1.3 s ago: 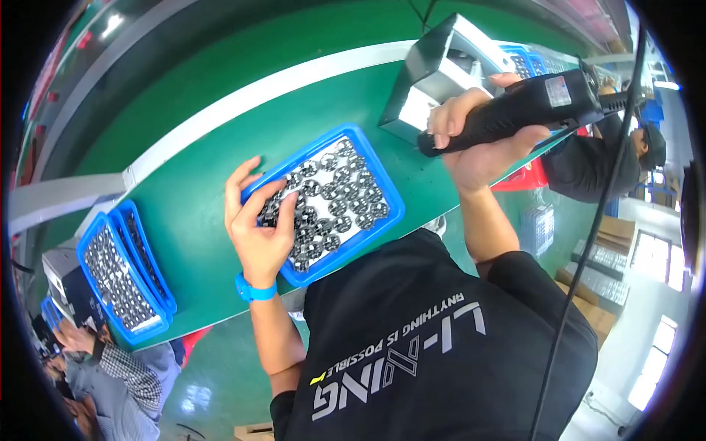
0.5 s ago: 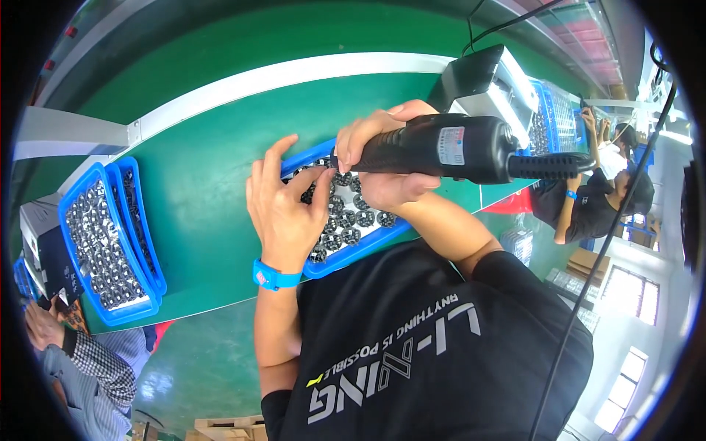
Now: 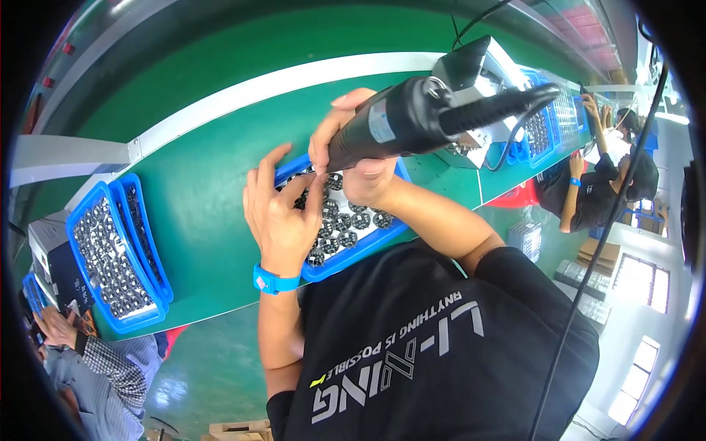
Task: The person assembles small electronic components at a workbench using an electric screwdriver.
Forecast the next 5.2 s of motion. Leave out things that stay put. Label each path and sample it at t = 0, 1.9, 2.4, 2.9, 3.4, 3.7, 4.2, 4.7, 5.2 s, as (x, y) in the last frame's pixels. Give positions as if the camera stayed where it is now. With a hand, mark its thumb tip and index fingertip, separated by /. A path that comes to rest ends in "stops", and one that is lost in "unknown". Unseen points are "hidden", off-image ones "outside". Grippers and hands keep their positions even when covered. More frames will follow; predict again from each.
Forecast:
black electric screwdriver: (384, 125) (391, 109) (348, 110) (520, 126) (544, 160) (549, 164) stops
left hand: (318, 180)/(313, 175) (301, 203)/(304, 173) (307, 185)/(303, 173) (313, 202)/(311, 192) (310, 200)/(309, 193) (309, 197)/(306, 193) (310, 192)/(307, 189) (312, 197)/(319, 188) (298, 202)/(315, 190)
right hand: (375, 171)/(337, 95) (403, 146)/(347, 88) (331, 167)/(300, 105) (550, 171)/(479, 69) (575, 188)/(539, 121) (577, 193)/(543, 124) (579, 193)/(548, 125) (582, 197)/(555, 128) (577, 200)/(550, 129)

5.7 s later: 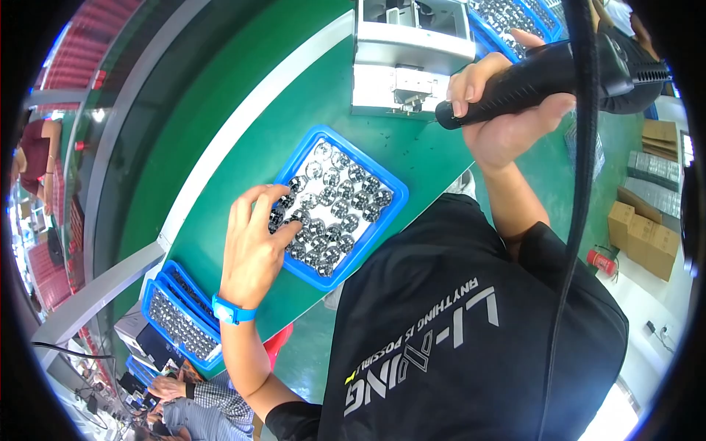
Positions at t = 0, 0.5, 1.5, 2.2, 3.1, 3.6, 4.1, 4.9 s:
black electric screwdriver: (532, 80) (534, 81) (541, 82) (475, 53) (415, 128) (419, 135) (358, 149) (350, 157)
small round black-and-gray electronic component: (300, 217) (300, 217) (300, 216) (303, 217) (303, 216) (302, 218) (293, 244) (298, 248)
left hand: (278, 239)/(294, 225) (283, 242)/(300, 224) (301, 228)/(300, 221) (302, 233)/(298, 224) (303, 228)/(300, 226) (303, 230)/(297, 225) (293, 257)/(285, 259) (295, 263)/(286, 263)
right hand: (587, 123)/(512, 30) (585, 116)/(507, 27) (595, 140)/(525, 18) (556, 80)/(436, 6) (503, 150)/(367, 80) (502, 165)/(365, 90) (323, 245)/(305, 156) (319, 242)/(306, 187)

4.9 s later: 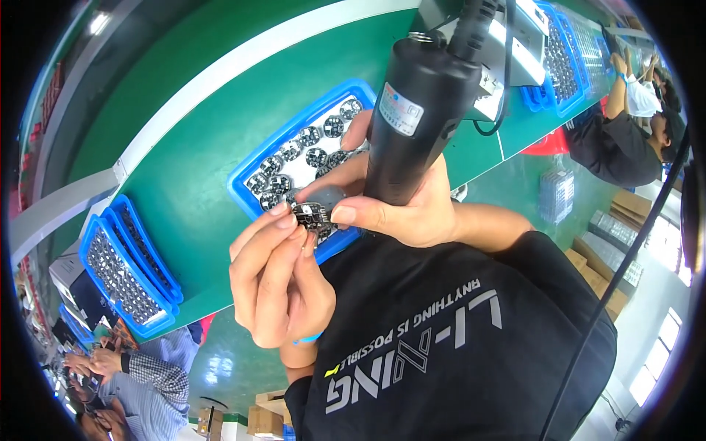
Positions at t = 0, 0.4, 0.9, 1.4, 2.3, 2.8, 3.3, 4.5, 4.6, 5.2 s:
black electric screwdriver: (415, 121) (405, 123) (401, 120) (385, 106) (422, 97) (382, 139) (385, 196) (463, 102) (466, 108) (480, 110)
small round black-and-gray electronic component: (316, 211) (317, 203) (320, 200) (318, 190) (302, 174) (303, 173) (304, 175) (293, 199) stops
left hand: (300, 229)/(295, 227) (311, 221)/(305, 221) (318, 216)/(315, 214) (306, 206)/(308, 194) (308, 195)/(302, 183) (314, 194)/(300, 185) (313, 196)/(300, 185) (288, 216)/(282, 209) (291, 218)/(286, 208) (301, 220)/(298, 203)
right hand: (340, 209)/(346, 136) (346, 214)/(323, 189) (339, 205)/(331, 187) (339, 183)/(335, 149) (488, 157)/(362, 27) (459, 214)/(330, 63) (449, 270)/(350, 129) (535, 143)/(402, 36) (534, 143)/(414, 47) (537, 139)/(436, 57)

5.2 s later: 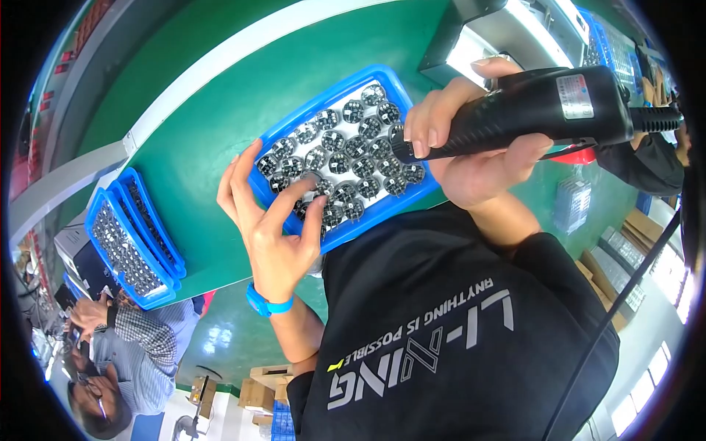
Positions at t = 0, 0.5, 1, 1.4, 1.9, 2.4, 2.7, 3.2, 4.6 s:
black electric screwdriver: (514, 115) (520, 123) (532, 124) (537, 128) (536, 124) (533, 122) (534, 121) (536, 122) (640, 118)
left hand: (312, 205)/(310, 188) (296, 186)/(299, 177) (296, 189)/(308, 174) (299, 187)/(307, 175) (302, 194)/(297, 181) (301, 189)/(306, 179) (299, 187)/(304, 177) (298, 186)/(305, 175) (275, 191)/(271, 178)
right hand: (570, 157)/(472, 50) (573, 163)/(477, 56) (577, 170)/(480, 59) (586, 173)/(489, 60) (584, 157)/(517, 54) (575, 155)/(506, 56) (574, 154)/(506, 59) (567, 153)/(506, 63) (649, 172)/(613, 45)

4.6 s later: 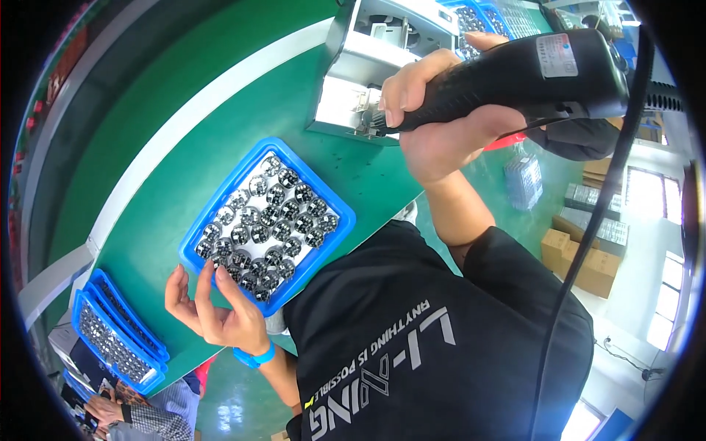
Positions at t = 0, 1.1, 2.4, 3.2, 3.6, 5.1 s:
black electric screwdriver: (505, 85) (238, 207) (195, 225) (515, 97) (495, 82) (236, 198)
left hand: (213, 273)/(206, 263) (260, 263)/(234, 251) (261, 258)/(239, 249) (280, 260)/(258, 243) (290, 260)/(259, 242) (296, 254)/(262, 235)
right hand: (529, 138)/(460, 23) (246, 272)/(194, 150) (206, 299)/(172, 194) (563, 147)/(493, 27) (529, 126)/(453, 28) (236, 273)/(204, 180)

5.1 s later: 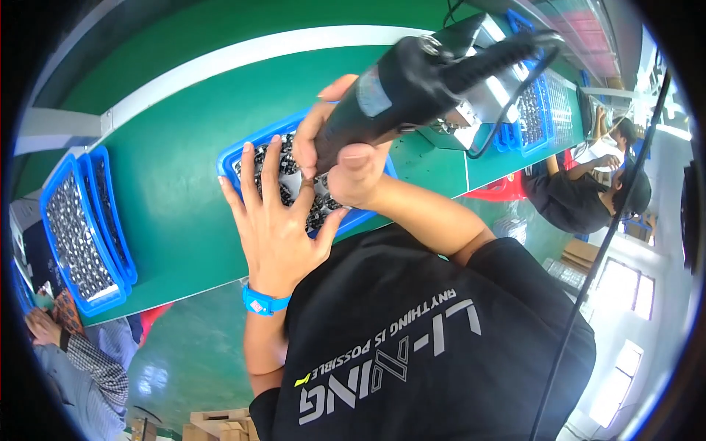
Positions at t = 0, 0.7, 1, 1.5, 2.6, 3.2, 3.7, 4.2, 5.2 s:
black electric screwdriver: (373, 108) (555, 121) (540, 113) (422, 146) (500, 141) (519, 149) (522, 154) (560, 133) (429, 175)
left hand: (337, 209)/(311, 179) (330, 214)/(307, 184) (334, 216)/(307, 184) (336, 215)/(308, 183) (318, 228)/(311, 212) (307, 219)/(312, 213) (305, 217)/(309, 209) (308, 216)/(307, 206) (311, 209)/(311, 200)
right hand: (358, 163)/(320, 88) (573, 147)/(546, 79) (563, 143)/(519, 72) (423, 198)/(376, 101) (537, 185)/(476, 83) (556, 183)/(526, 108) (558, 188)/(528, 114) (585, 177)/(562, 82) (455, 237)/(394, 120)

